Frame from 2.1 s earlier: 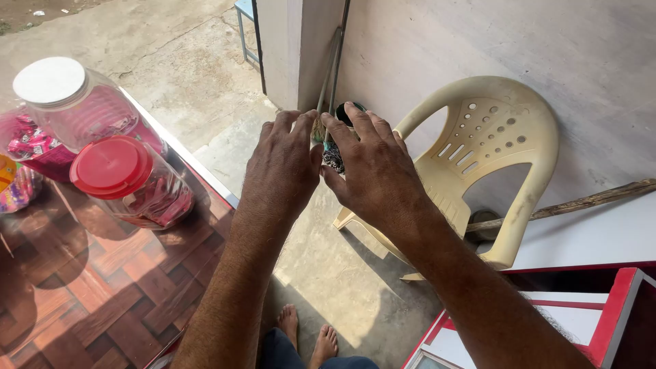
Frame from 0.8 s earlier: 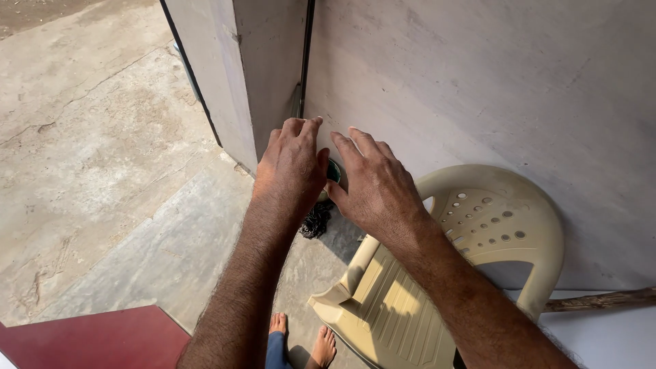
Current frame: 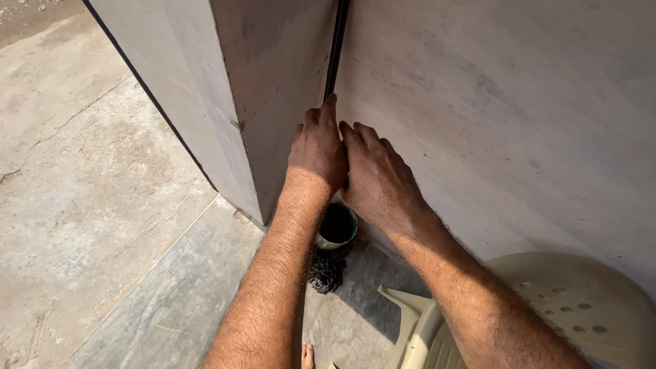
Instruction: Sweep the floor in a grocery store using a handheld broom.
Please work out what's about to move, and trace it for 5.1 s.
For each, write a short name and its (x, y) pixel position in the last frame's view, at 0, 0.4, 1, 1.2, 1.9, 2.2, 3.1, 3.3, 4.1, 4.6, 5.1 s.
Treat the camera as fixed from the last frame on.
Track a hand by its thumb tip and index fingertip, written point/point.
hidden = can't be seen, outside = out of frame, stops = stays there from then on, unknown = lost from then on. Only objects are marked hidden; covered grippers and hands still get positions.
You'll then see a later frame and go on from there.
string mop with metal pole and black grip: (331, 82) (331, 82) (322, 131) (322, 130) (319, 170) (325, 190) (321, 208) (321, 211) (351, 258) outside outside
left hand: (337, 140)/(329, 94) (328, 119)/(317, 80) (333, 90)/(332, 58) (334, 90)/(334, 79) (344, 141)/(337, 130) (352, 147)/(342, 130) (331, 161)/(328, 155) (324, 165)/(321, 162) (344, 189)/(334, 182) (486, 168)/(455, 149) outside/(639, 171)
right hand: (345, 180)/(349, 127) (334, 152)/(338, 105) (330, 103)/(332, 71) (335, 100)/(334, 76) (297, 72)/(310, 116) (301, 89)/(313, 129) (278, 112)/(289, 148) (277, 114)/(285, 150) (311, 147)/(328, 192) (602, 23)/(546, 157) unknown

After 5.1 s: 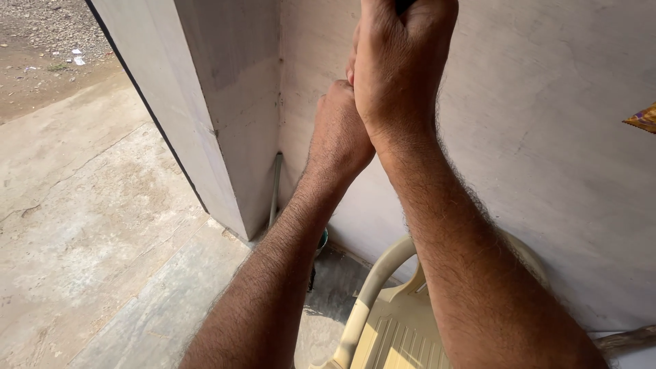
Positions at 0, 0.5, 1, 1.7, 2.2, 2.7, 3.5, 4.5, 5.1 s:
string mop with metal pole and black grip: (311, 277) (348, 145) (383, 22) (309, 216) (310, 209) (308, 201) (311, 203) (324, 207) (323, 220)
left hand: (389, 100)/(376, 113) (413, 22)/(402, 45) (376, 99)/(369, 104) (343, 167)/(340, 171) (350, 168)/(347, 170) (342, 167)/(343, 162) (342, 182)/(342, 170) (346, 177)/(340, 163) (344, 194)/(341, 180)
right hand: outside/(368, 46) outside outside/(352, 47) (322, 108)/(327, 141) (333, 113)/(333, 145) (325, 111)/(321, 144) (325, 118)/(322, 151) (334, 124)/(329, 157) (337, 137)/(329, 170)

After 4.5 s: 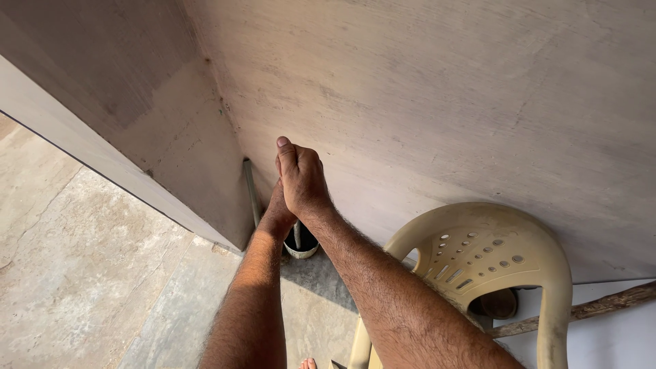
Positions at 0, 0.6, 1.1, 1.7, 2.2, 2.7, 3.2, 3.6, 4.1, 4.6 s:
string mop with metal pole and black grip: (297, 231) (299, 246) (292, 250) (287, 236) (294, 176) (272, 201) (285, 218) (300, 235) (278, 202) (284, 225)
left hand: (318, 184)/(309, 167) (320, 202)/(315, 185) (319, 209)/(318, 195) (326, 189)/(325, 185) (315, 184)/(310, 168) (325, 55)/(311, 57) (341, 128)/(329, 120) (329, 183)/(324, 184) (354, 56)/(340, 60) (326, 151)/(322, 149)
right hand: (283, 137)/(287, 177) (289, 155)/(289, 196) (283, 161)/(282, 200) (287, 145)/(283, 185) (268, 153)/(276, 185) outside (288, 42)/(291, 92) (300, 132)/(301, 164) outside (290, 86)/(290, 126)

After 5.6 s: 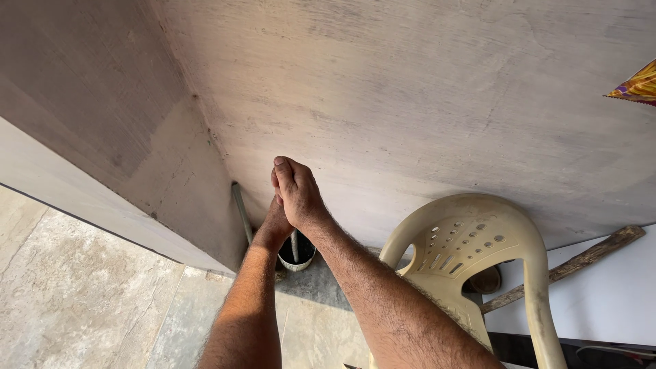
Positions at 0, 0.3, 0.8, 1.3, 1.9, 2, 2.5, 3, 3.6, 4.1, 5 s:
string mop with metal pole and black grip: (294, 241) (295, 245) (299, 256) (298, 257) (305, 255) (304, 254) (308, 249) (310, 249) (311, 247) (304, 245) (305, 242)
left hand: (312, 203)/(307, 198) (314, 207)/(310, 202) (326, 217)/(321, 208) (324, 213)/(320, 204) (324, 208)/(320, 202) (325, 207)/(322, 200) (323, 199)/(321, 193) (325, 202)/(321, 196) (329, 207)/(322, 198) (325, 201)/(318, 190) (324, 195)/(319, 188)
right hand: (278, 157)/(277, 187) (279, 163)/(278, 192) (294, 174)/(288, 199) (292, 178)/(282, 201) (295, 177)/(286, 201) (295, 176)/(288, 199) (297, 167)/(289, 192) (297, 169)/(291, 194) (301, 162)/(294, 188) (298, 160)/(290, 184) (302, 154)/(292, 177)

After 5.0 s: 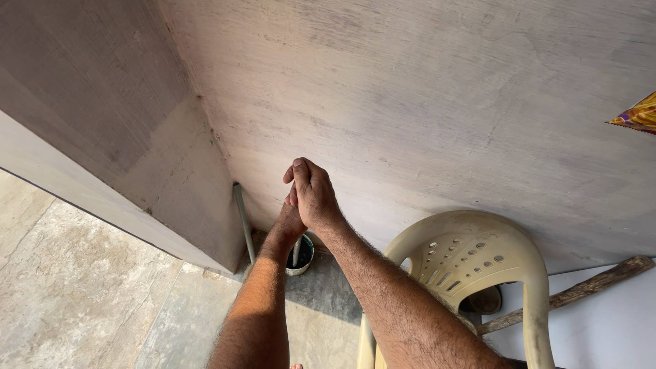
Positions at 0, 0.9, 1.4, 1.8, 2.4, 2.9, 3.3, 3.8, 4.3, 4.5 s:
string mop with metal pole and black grip: (297, 248) (295, 247) (293, 247) (291, 249) (286, 247) (280, 244) (278, 245) (283, 247) (286, 242) (284, 241)
right hand: (298, 159)/(287, 182) (297, 157)/(286, 181) (291, 158)/(280, 182) (289, 159)/(279, 183) (285, 158)/(274, 181) (276, 156)/(265, 179) (271, 159)/(261, 181) (282, 159)/(271, 182) (283, 152)/(271, 177) (279, 152)/(268, 177)

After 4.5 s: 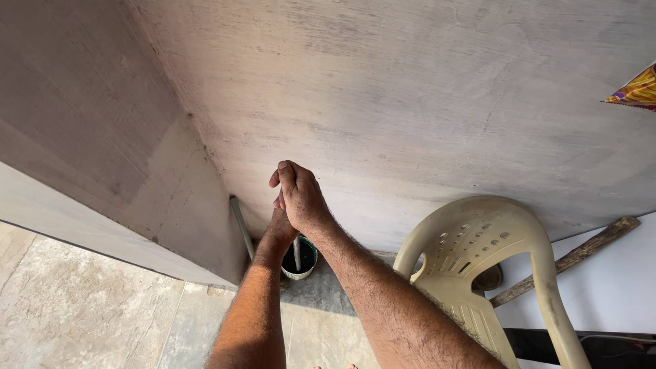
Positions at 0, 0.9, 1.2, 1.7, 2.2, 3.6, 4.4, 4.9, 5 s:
string mop with metal pole and black grip: (296, 249) (303, 249) (303, 249) (304, 256) (306, 257) (301, 257) (301, 262) stops
right hand: (283, 162)/(275, 188) (290, 160)/(281, 186) (283, 162)/(275, 190) (286, 170)/(275, 199) (291, 172)/(280, 202) (287, 168)/(277, 197) (280, 180)/(273, 208) stops

